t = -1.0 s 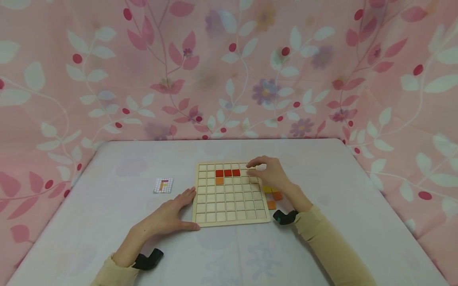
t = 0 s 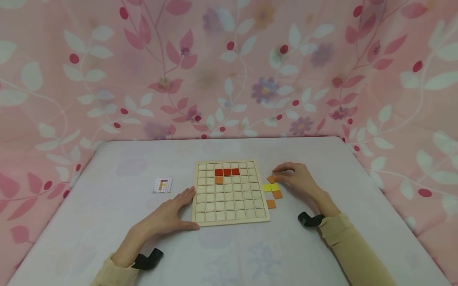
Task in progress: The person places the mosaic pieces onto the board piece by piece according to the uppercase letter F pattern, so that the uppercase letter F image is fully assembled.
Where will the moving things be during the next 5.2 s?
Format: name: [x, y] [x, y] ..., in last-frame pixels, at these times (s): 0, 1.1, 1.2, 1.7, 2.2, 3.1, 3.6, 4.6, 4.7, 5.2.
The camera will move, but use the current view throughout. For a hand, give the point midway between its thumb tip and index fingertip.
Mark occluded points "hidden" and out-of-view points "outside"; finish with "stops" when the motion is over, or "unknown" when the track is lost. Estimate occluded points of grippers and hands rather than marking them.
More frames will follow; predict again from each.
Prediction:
orange square tile: [272, 180] [271, 178] [271, 178] [271, 178] [270, 174] [236, 176] [222, 180] [219, 187] stops
right hand: [273, 176] [272, 179] [273, 179] [273, 179] [272, 174] [238, 177] [223, 179] [219, 187] stops

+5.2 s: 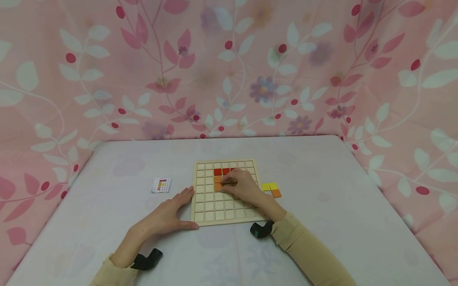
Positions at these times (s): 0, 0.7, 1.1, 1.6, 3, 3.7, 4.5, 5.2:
right hand: [218, 187] [218, 187] [219, 187] [218, 187] [266, 176] [281, 189] stops

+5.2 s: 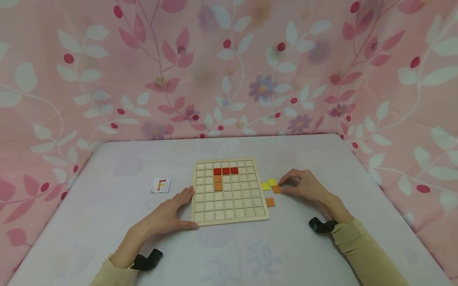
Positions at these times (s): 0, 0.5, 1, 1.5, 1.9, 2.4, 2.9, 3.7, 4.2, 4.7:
orange square tile: [276, 189] [276, 189] [277, 188] [274, 185] [262, 185] [244, 186] [228, 187] [220, 193] stops
right hand: [279, 189] [279, 189] [279, 188] [277, 185] [264, 185] [246, 187] [230, 188] [221, 193] stops

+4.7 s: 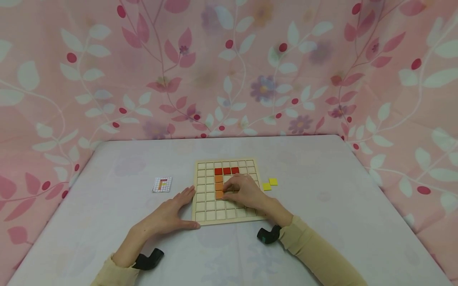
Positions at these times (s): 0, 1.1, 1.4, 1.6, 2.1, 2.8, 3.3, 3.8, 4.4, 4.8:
orange square tile: [271, 203] [271, 203] [271, 203] [271, 203] [271, 203] [271, 203] [271, 203] [271, 202] [270, 192] [270, 190]
right hand: [221, 196] [221, 196] [221, 194] [227, 188] [258, 185] [271, 193] [271, 197] [272, 200] [271, 194] [272, 192]

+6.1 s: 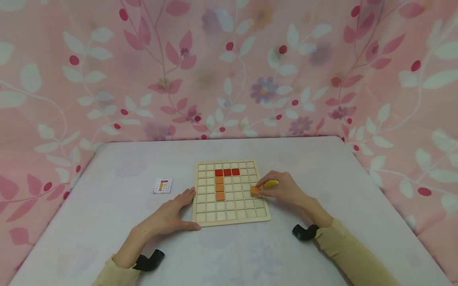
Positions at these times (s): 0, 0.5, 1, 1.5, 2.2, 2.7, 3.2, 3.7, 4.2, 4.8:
orange square tile: [255, 191] [239, 194] [225, 196] [223, 200] [221, 205] stops
right hand: [256, 192] [240, 196] [227, 198] [223, 202] [221, 206] [221, 207] [234, 192] [265, 181] [273, 181] [275, 181]

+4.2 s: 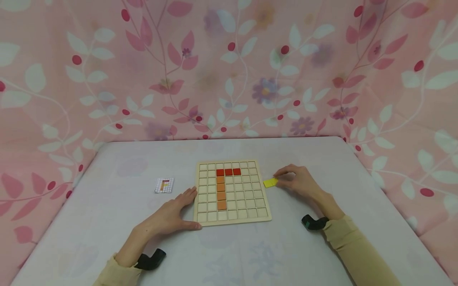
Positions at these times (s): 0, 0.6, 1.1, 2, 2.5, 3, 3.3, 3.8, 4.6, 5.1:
yellow square tile: [274, 182] [275, 181] [274, 181] [269, 181] [249, 185] [232, 185] [230, 186] stops
right hand: [275, 181] [276, 182] [276, 181] [272, 181] [250, 186] [233, 185] stops

